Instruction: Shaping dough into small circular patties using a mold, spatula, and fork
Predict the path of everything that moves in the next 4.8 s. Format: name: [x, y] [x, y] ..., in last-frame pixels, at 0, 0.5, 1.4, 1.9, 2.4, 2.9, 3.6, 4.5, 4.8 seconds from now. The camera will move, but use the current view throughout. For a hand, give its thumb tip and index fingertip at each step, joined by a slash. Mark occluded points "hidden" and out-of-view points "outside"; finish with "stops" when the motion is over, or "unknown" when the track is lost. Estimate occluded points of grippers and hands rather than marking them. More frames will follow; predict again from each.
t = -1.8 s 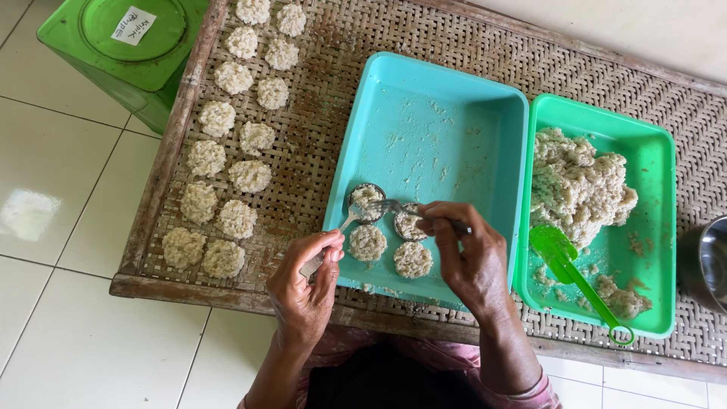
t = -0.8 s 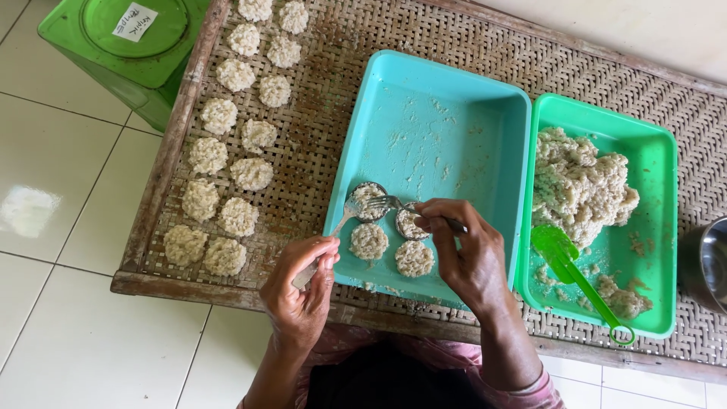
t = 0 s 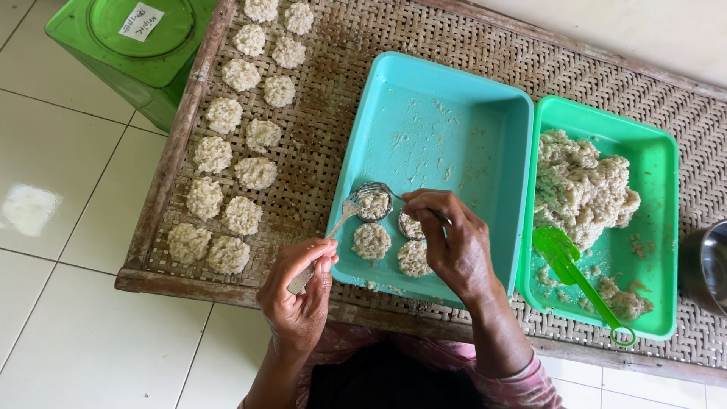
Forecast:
metal fork: [403, 200] [415, 202] [407, 203] [407, 211] [430, 214] [463, 222] [476, 231] [460, 217] [432, 200]
metal fork: [332, 235] [333, 237] [332, 237] [332, 239] [341, 240] [355, 249] [401, 250] [337, 231] [339, 235]
left hand: [329, 259]/[324, 243] [333, 259]/[328, 242] [330, 260]/[325, 244] [331, 261]/[326, 245] [345, 257]/[339, 241] [361, 261]/[357, 243] [405, 264]/[408, 246] [337, 249]/[333, 230] [341, 250]/[337, 230]
right hand: [417, 210]/[416, 203] [431, 215]/[431, 208] [427, 216]/[426, 210] [425, 220]/[427, 211] [449, 223]/[447, 215] [480, 226]/[479, 218] [500, 235]/[494, 228] [477, 221]/[476, 212] [444, 205]/[445, 194]

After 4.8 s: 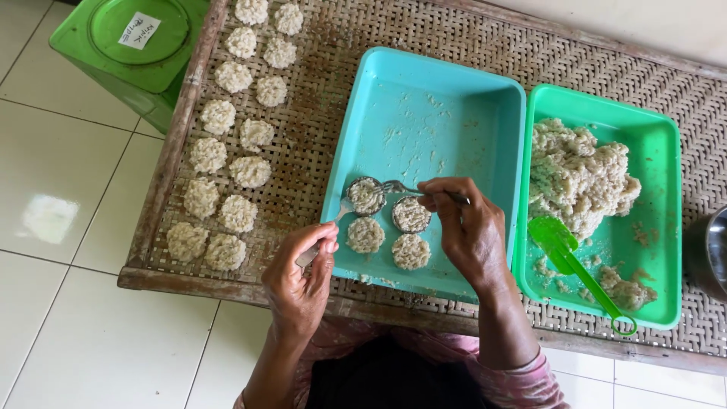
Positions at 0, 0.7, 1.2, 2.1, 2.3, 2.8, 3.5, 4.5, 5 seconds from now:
metal fork: [421, 193] [409, 193] [415, 185] [362, 192] [337, 192] [333, 201] [333, 202] stops
metal fork: [329, 229] [332, 221] [338, 219] [349, 201] [327, 186] [323, 192] [324, 194] stops
metal ring mold: [366, 195] [366, 195] [366, 195] [366, 195] [366, 195] [367, 194] [367, 197] [376, 157] [374, 159]
left hand: [333, 245]/[327, 224] [333, 232]/[337, 216] [342, 227]/[345, 203] [367, 195]/[361, 178] [331, 185]/[342, 175] [331, 196]/[342, 188] [330, 197]/[342, 189] stops
right hand: [434, 197]/[434, 186] [426, 194]/[415, 193] [426, 209]/[415, 204] [396, 228]/[380, 189] [429, 165]/[404, 160] [388, 180]/[370, 169] [380, 187]/[370, 177] [393, 146]/[386, 138] [396, 145]/[391, 138]

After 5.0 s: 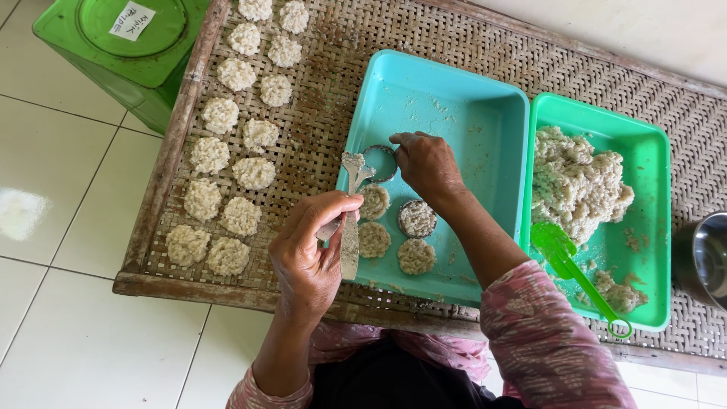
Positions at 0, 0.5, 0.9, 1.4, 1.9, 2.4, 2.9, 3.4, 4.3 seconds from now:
metal fork: [350, 217] [368, 223] [369, 227] [370, 229] [373, 231] [376, 231] [380, 231] [393, 240] [408, 246]
metal fork: [342, 208] [358, 215] [360, 219] [361, 220] [365, 222] [367, 222] [372, 221] [386, 229] [404, 234]
metal ring mold: [417, 218] [417, 218] [413, 219] [418, 219] [422, 216] [418, 177] [417, 180] stops
green plastic spatula: [573, 269] [573, 269] [573, 269] [573, 269] [573, 269] [573, 269] [573, 269] [573, 269] [621, 223]
left hand: [349, 211]/[361, 203] [368, 216]/[379, 210] [368, 219]/[382, 214] [369, 222]/[383, 217] [370, 224]/[386, 219] [372, 224]/[387, 219] [379, 223]/[393, 220] [396, 249]/[403, 224] [412, 252]/[422, 230]
right hand: [401, 150]/[395, 142] [414, 210]/[411, 186] [399, 230]/[407, 193] [405, 215]/[413, 197] [423, 196]/[416, 195] [431, 169]/[427, 157] [434, 175]/[431, 162] [534, 234]/[545, 210] [599, 237]/[606, 221]

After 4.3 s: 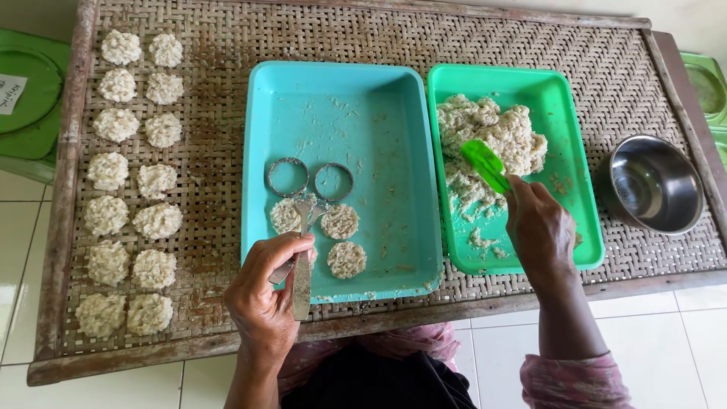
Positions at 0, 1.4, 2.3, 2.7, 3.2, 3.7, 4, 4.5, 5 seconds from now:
metal fork: [302, 258] [250, 256] [264, 213] [250, 217] [242, 216] [252, 212] [223, 217] [241, 217] [244, 238]
metal fork: [295, 247] [240, 247] [250, 213] [240, 215] [237, 213] [242, 212] [218, 215] [232, 217] [240, 228]
green plastic spatula: [498, 180] [351, 194] [271, 177] [274, 178] [278, 179] [278, 176] [283, 184] [273, 179] [493, 184]
small lump of dough: hidden [345, 172] [282, 176] [275, 179] stops
left hand: [313, 261]/[307, 239] [260, 246]/[258, 243] [266, 210]/[264, 200] [258, 216]/[255, 204] [257, 212]/[245, 198] [264, 214]/[252, 197] [244, 213]/[228, 199] [252, 216]/[242, 202] [263, 237]/[246, 219]
right hand: [511, 192]/[512, 175] [411, 190]/[398, 176] [333, 169]/[321, 157] [339, 167]/[324, 156] [349, 176]/[325, 163] [352, 167]/[332, 154] [353, 172]/[338, 163] [341, 168]/[324, 158] [529, 200]/[527, 171]

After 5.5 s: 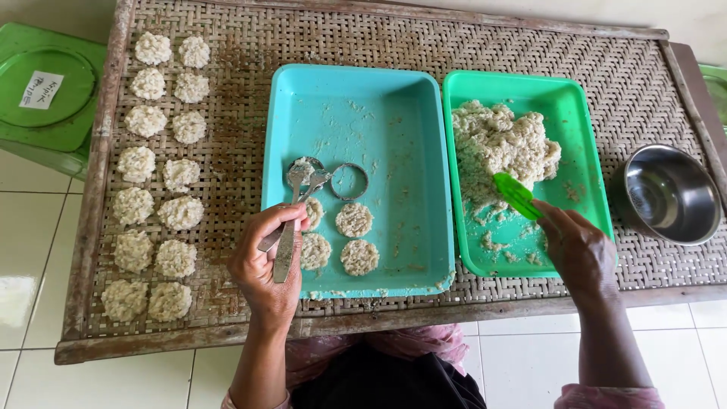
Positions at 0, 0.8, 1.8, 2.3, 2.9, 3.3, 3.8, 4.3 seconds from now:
metal fork: [289, 225] [294, 226] [315, 220] [320, 217] [329, 216] [318, 220] [356, 217] [318, 221]
metal fork: [290, 216] [294, 215] [308, 217] [311, 217] [317, 218] [309, 220] [343, 236] [305, 224]
green plastic spatula: [527, 204] [524, 217] [388, 181] [382, 177] [389, 177] [512, 193] [502, 201] [502, 201]
small lump of dough: hidden [490, 193] [356, 179] [349, 177] stops
left hand: [308, 228]/[296, 210] [313, 228]/[301, 209] [327, 214]/[323, 206] [326, 215]/[325, 205] [336, 213]/[334, 204] [337, 226]/[324, 207] [364, 245]/[362, 220] [319, 217]/[325, 206]
right hand: [544, 221]/[539, 205] [539, 237]/[535, 212] [417, 191]/[395, 179] [407, 191]/[385, 175] [409, 189]/[388, 169] [533, 212]/[530, 184] [356, 278]/[347, 266] [400, 163]/[383, 158]

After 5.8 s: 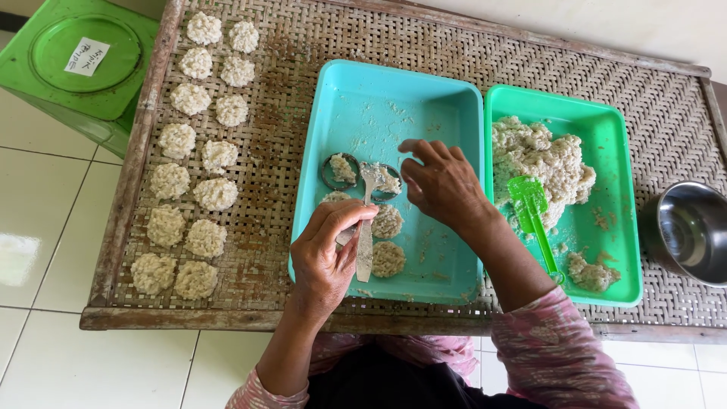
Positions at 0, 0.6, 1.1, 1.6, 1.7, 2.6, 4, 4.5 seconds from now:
metal fork: [366, 224] [378, 225] [382, 235] [375, 237] [369, 234] [374, 234] [379, 239] [377, 240]
metal fork: [351, 227] [363, 228] [372, 230] [364, 235] [361, 231] [364, 228] [369, 234] [365, 235]
left hand: [360, 218]/[375, 209] [380, 234]/[387, 213] [388, 241]/[392, 220] [386, 239]/[388, 220] [382, 238]/[383, 219] [379, 240]/[384, 220] [390, 244]/[391, 225] [389, 244]/[388, 225]
right hand: [412, 178]/[413, 178] [569, 303]/[551, 284] [629, 346]/[627, 312] [656, 339]/[661, 320] [665, 339]/[672, 318] [502, 390]/[483, 351] [653, 338]/[630, 299] [675, 347]/[649, 329]

